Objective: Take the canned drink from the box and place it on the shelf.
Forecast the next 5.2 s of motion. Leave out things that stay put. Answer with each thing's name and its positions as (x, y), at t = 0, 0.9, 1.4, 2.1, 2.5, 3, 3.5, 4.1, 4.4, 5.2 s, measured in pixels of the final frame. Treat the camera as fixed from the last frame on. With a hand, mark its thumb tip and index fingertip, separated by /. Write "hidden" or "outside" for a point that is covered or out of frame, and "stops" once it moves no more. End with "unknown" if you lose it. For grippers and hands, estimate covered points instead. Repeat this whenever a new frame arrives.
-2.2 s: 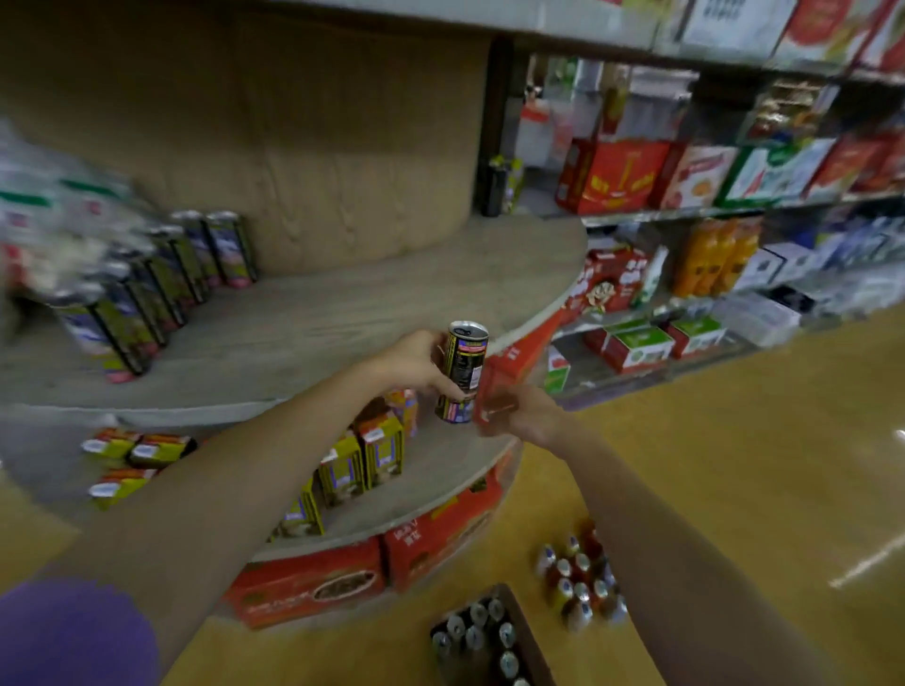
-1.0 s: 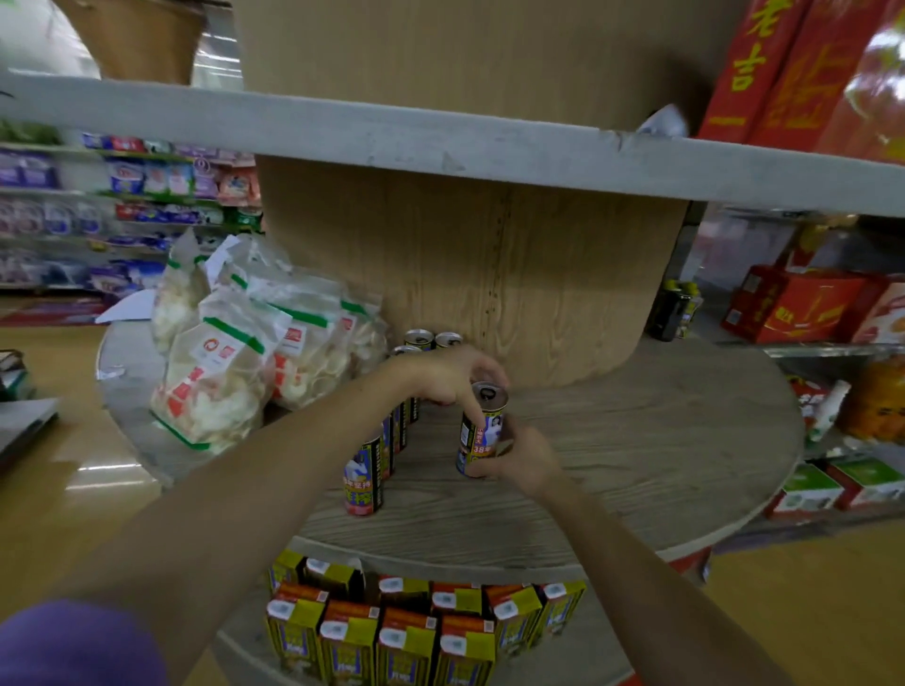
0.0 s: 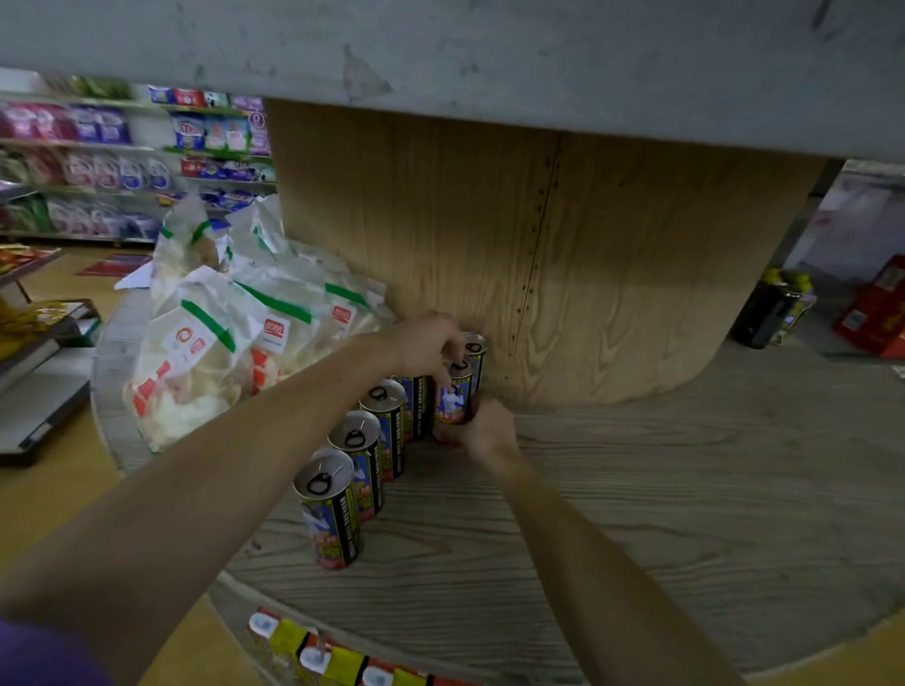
left hand: (451, 389)/(456, 360) (447, 382)/(458, 366) (452, 395)/(469, 380) (626, 599)/(629, 602) outside outside outside outside outside outside
right hand: (433, 438)/(457, 416) (436, 429)/(450, 410) (465, 438)/(476, 429) (712, 667)/(717, 659) outside outside outside outside outside outside

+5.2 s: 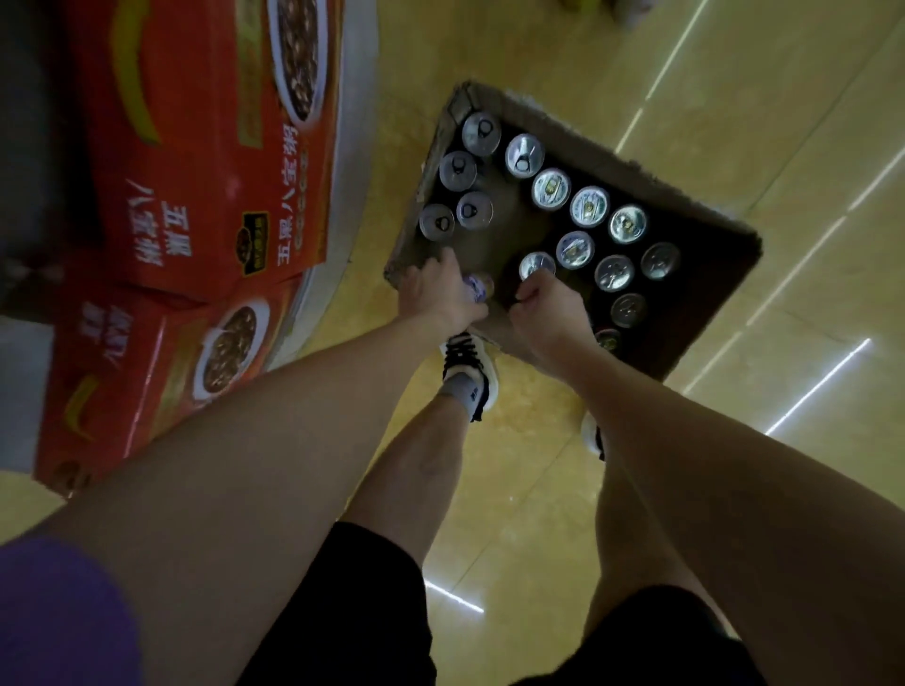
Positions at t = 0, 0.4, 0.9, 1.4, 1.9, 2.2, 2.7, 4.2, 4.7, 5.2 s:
black and yellow drink can: (471, 287) (544, 317) hidden hidden hidden hidden hidden hidden hidden hidden
left hand: (485, 308)/(448, 268) (526, 364)/(495, 297) unknown
right hand: (526, 307)/(519, 297) (595, 321)/(591, 292) unknown

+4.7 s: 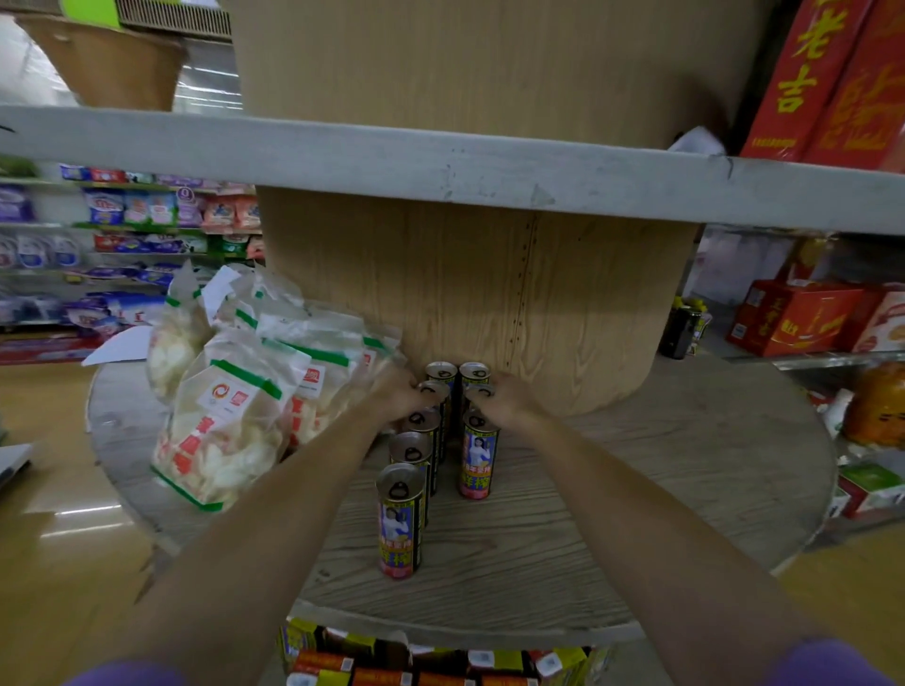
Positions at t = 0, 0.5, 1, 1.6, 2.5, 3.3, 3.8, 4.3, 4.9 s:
black and yellow drink can: (413, 464) (413, 464) (413, 464) (413, 464) (413, 464) (413, 464) (425, 482) (435, 484) (436, 493)
black and yellow drink can: (424, 438) (424, 438) (436, 444) (438, 442) (453, 451) stops
left hand: (452, 394)/(423, 407) (456, 394)/(433, 397) (422, 408)/(422, 403) (421, 393)/(421, 398) (480, 400)/(471, 401) (411, 440)/(399, 434) (445, 460)/(430, 433) (443, 460)/(417, 444) (419, 495)/(402, 472)
right hand: (470, 390)/(476, 397) (459, 394)/(476, 398) (453, 434)/(467, 417) (468, 445)/(465, 424) (513, 438)/(520, 429) (445, 464)/(444, 465) (454, 429)/(453, 426) (454, 435)/(454, 429) (423, 458)/(437, 439)

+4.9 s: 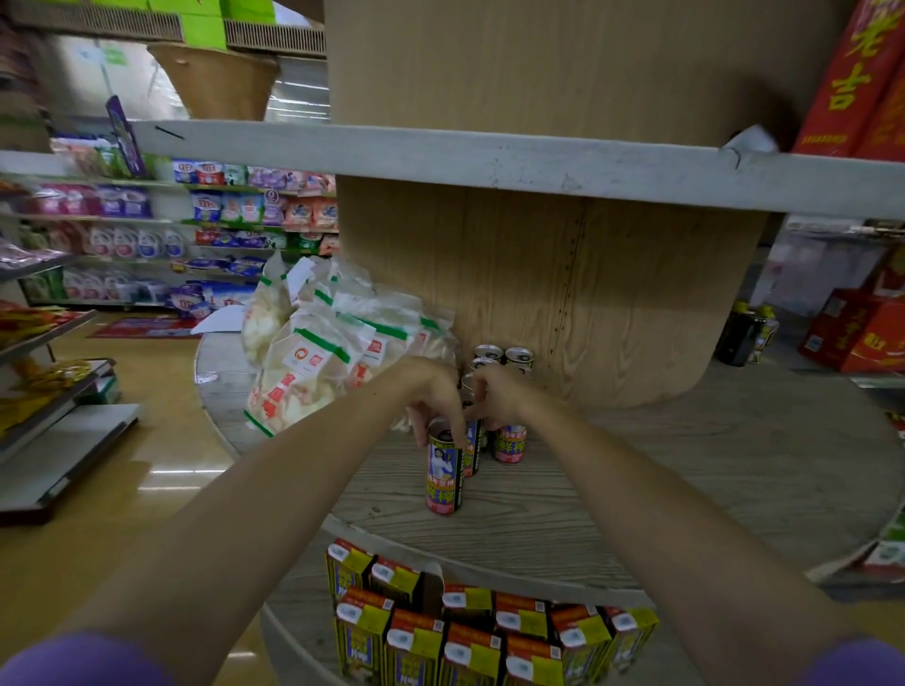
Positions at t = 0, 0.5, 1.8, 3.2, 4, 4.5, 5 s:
black and yellow drink can: hidden hidden hidden outside outside outside (716, 478)
left hand: (459, 447)/(446, 429) (478, 415)/(453, 397) outside outside outside outside (771, 443)/(724, 412)
right hand: (465, 420)/(478, 406) (514, 406)/(509, 408) outside outside outside outside (686, 500)/(677, 456)

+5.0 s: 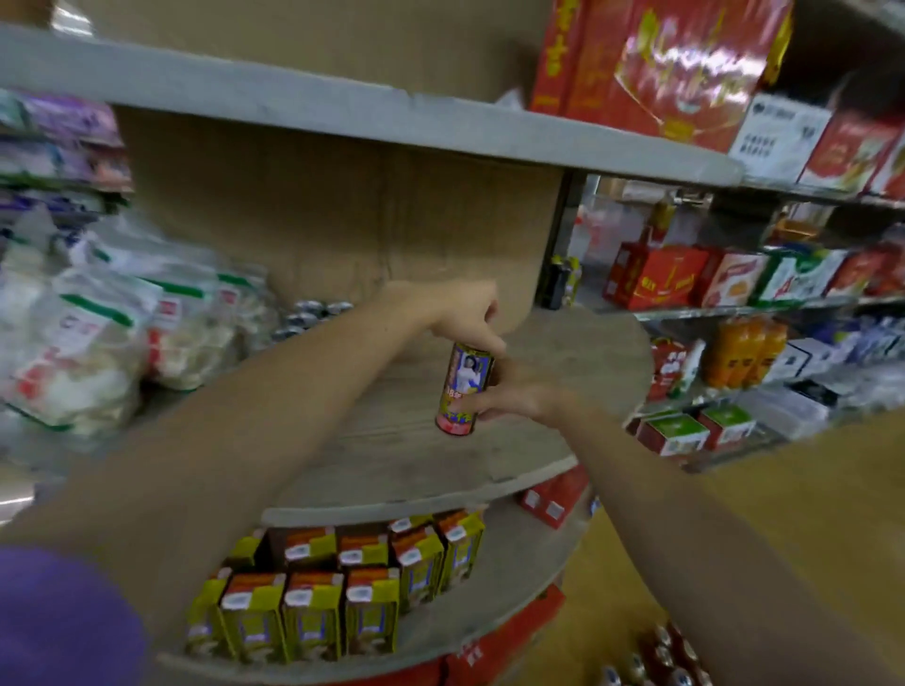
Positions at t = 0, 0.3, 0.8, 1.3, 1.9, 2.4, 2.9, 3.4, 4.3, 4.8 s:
black and yellow drink can: (464, 388) (359, 375) (313, 385) (314, 391) (318, 378) stops
left hand: (504, 354)/(475, 334) (398, 346)/(366, 324) (342, 359)/(307, 332) (342, 368)/(323, 340) (440, 355)/(434, 353) (646, 510)/(651, 509) outside outside outside outside
right hand: (451, 411)/(452, 378) (353, 403)/(364, 365) (307, 407)/(338, 377) (311, 411)/(343, 382) (429, 410)/(437, 402) (664, 546)/(664, 538) outside outside outside outside

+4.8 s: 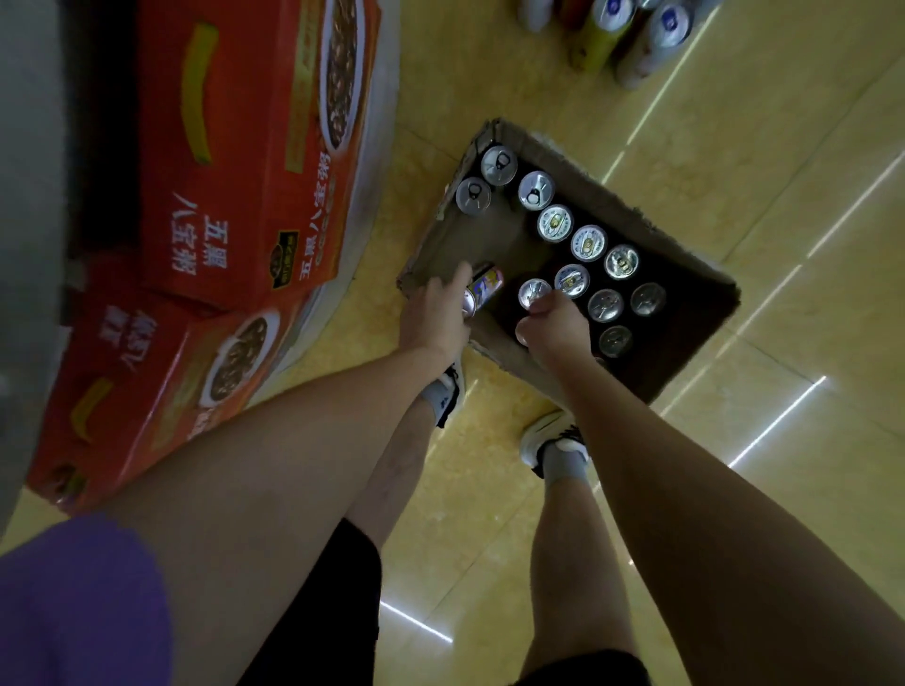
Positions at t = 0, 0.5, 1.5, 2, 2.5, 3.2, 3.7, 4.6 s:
black and yellow drink can: (479, 290) (497, 284) hidden hidden hidden hidden hidden hidden
left hand: (462, 323)/(463, 273) (455, 335)/(546, 183) unknown
right hand: (528, 328)/(533, 313) (640, 335)/(640, 256) unknown

